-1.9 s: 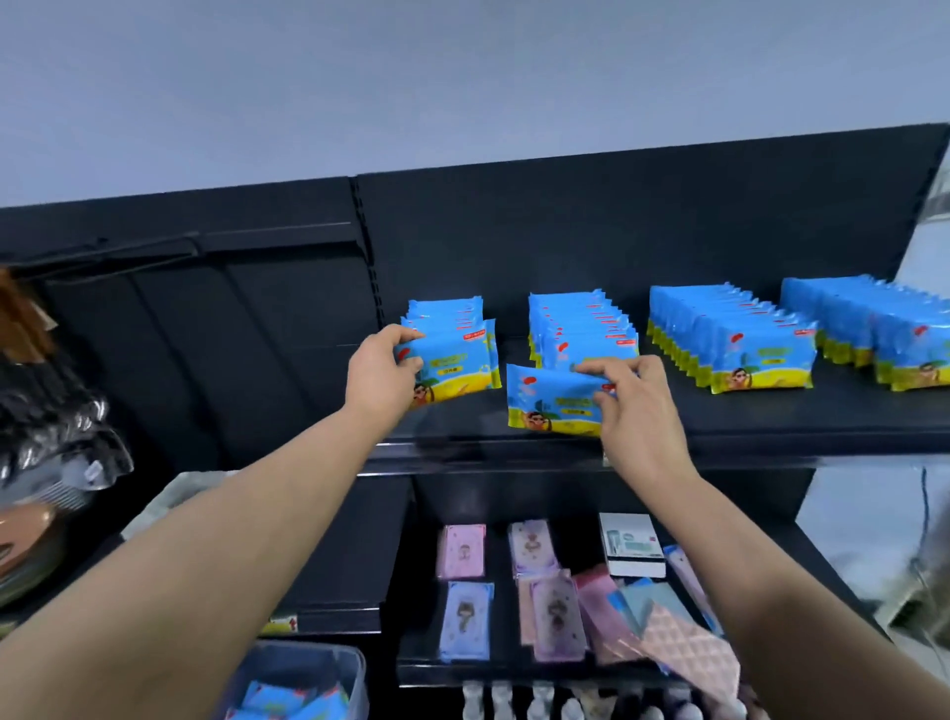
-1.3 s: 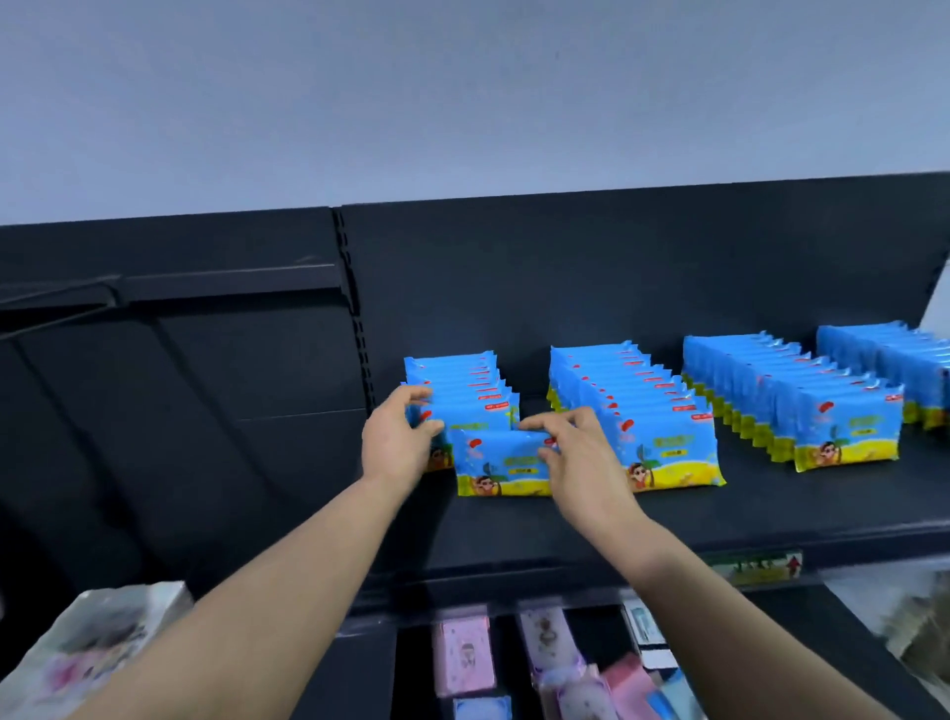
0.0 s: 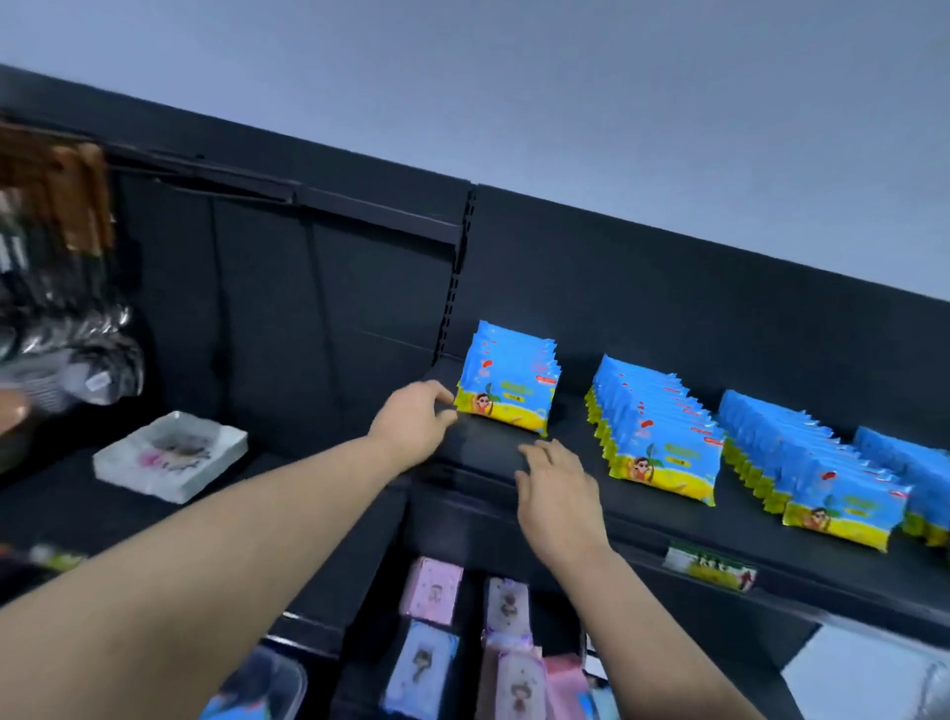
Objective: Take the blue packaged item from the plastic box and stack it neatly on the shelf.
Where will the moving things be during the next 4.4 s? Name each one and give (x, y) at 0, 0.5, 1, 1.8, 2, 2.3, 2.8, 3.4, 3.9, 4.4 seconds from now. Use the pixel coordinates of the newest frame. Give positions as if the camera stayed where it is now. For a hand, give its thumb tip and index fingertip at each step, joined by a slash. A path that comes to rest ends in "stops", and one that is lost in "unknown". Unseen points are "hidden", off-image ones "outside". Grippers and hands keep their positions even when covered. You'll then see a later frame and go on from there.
blue and yellow wipes pack: outside outside outside outside outside outside outside outside outside (299, 688)
left hand: (452, 414)/(447, 400) outside outside outside outside outside outside outside outside (275, 657)/(295, 643)
right hand: (520, 468)/(520, 441) outside/(379, 677) outside outside/(220, 704) outside/(227, 695) outside/(240, 714) outside/(245, 710) outside/(219, 694) outside/(245, 706) outside

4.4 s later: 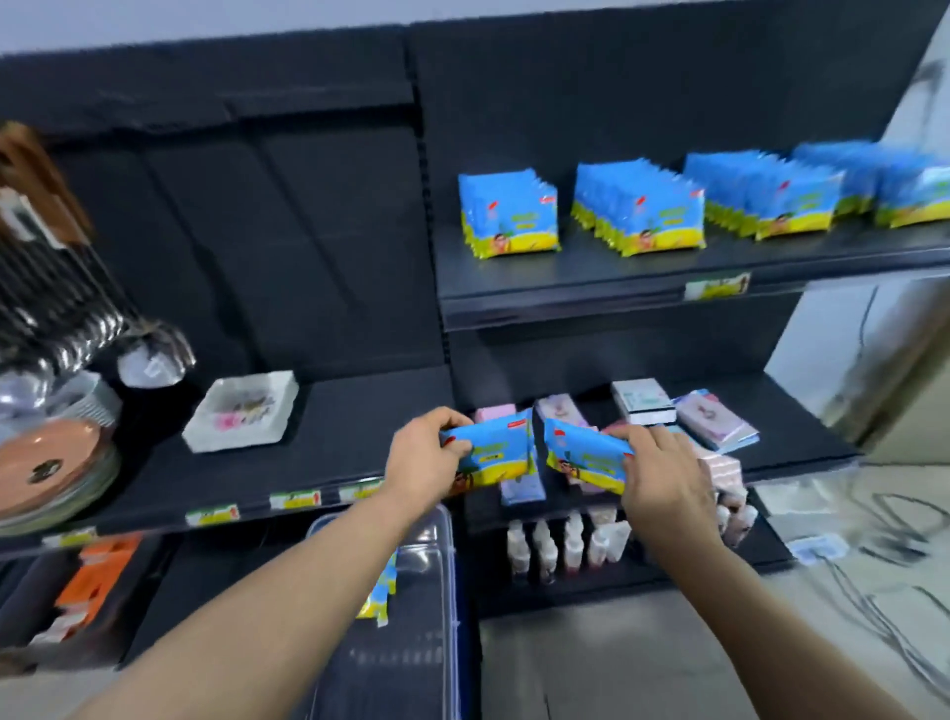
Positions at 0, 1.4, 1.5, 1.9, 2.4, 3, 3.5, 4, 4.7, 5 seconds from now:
blue and yellow wipes pack: (488, 451) (521, 213) (516, 205) hidden hidden hidden hidden hidden hidden hidden
blue and yellow wipes pack: (588, 454) (544, 241) (528, 241) (521, 244) (521, 236) (514, 233) stops
blue and yellow wipes pack: (374, 598) (374, 598) (374, 598) (374, 598) (374, 598) (374, 598) (374, 598) (374, 598) (372, 598) (352, 664)
blue and yellow wipes pack: (387, 573) (387, 573) (387, 573) (387, 573) (387, 573) (387, 573) (387, 573) (387, 573) (387, 573) (365, 574)
left hand: (462, 444)/(470, 431) (505, 209)/(489, 191) (488, 195)/(468, 193) (519, 256)/(493, 223) (514, 249)/(468, 226) (421, 411)/(408, 390) (300, 599)/(293, 584) (310, 608)/(314, 590) (345, 587)/(349, 583) (336, 653)/(316, 662)
right hand: (631, 464)/(616, 438) (583, 218)/(564, 203) (559, 217)/(550, 187) (540, 236)/(572, 185) (553, 243)/(575, 200) (523, 373)/(504, 349) (425, 524)/(403, 506) (412, 558)/(401, 540) (406, 571)/(396, 555) (378, 564)/(359, 552)

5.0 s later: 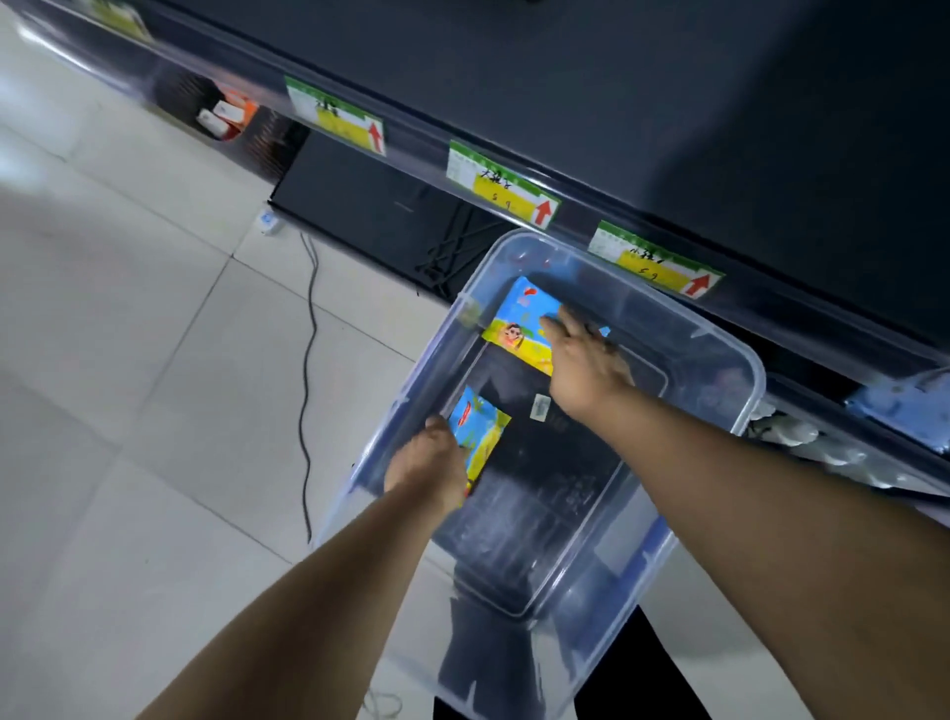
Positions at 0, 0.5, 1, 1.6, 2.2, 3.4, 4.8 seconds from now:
blue and yellow wipes pack: (475, 434) (465, 454) (453, 480) (509, 623) hidden hidden hidden
blue and yellow wipes pack: (536, 328) (531, 384) (565, 407) outside hidden hidden hidden
left hand: (461, 440)/(435, 423) (434, 481)/(417, 444) (428, 519)/(409, 464) (434, 627)/(465, 586) unknown
right hand: (566, 358)/(546, 313) (566, 385)/(555, 328) (596, 428)/(607, 396) outside unknown

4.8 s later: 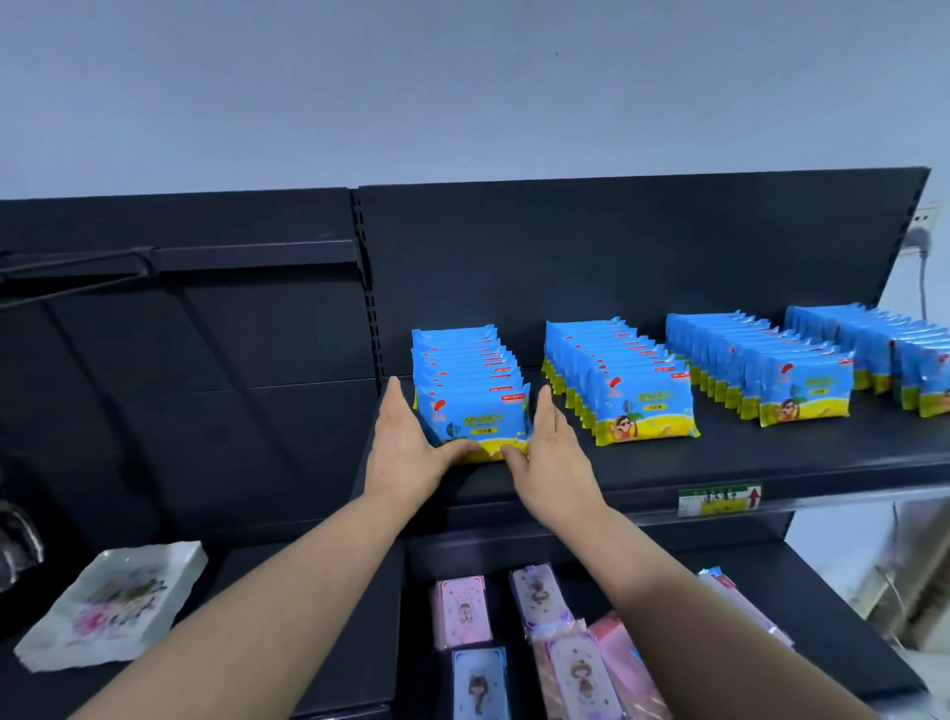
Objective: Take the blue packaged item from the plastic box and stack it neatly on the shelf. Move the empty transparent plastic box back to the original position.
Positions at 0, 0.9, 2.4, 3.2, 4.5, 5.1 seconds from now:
blue and yellow wipes pack: (479, 423) (497, 445) hidden hidden hidden hidden
left hand: (478, 445)/(403, 381) outside outside unknown
right hand: (503, 441)/(548, 380) outside outside outside outside outside

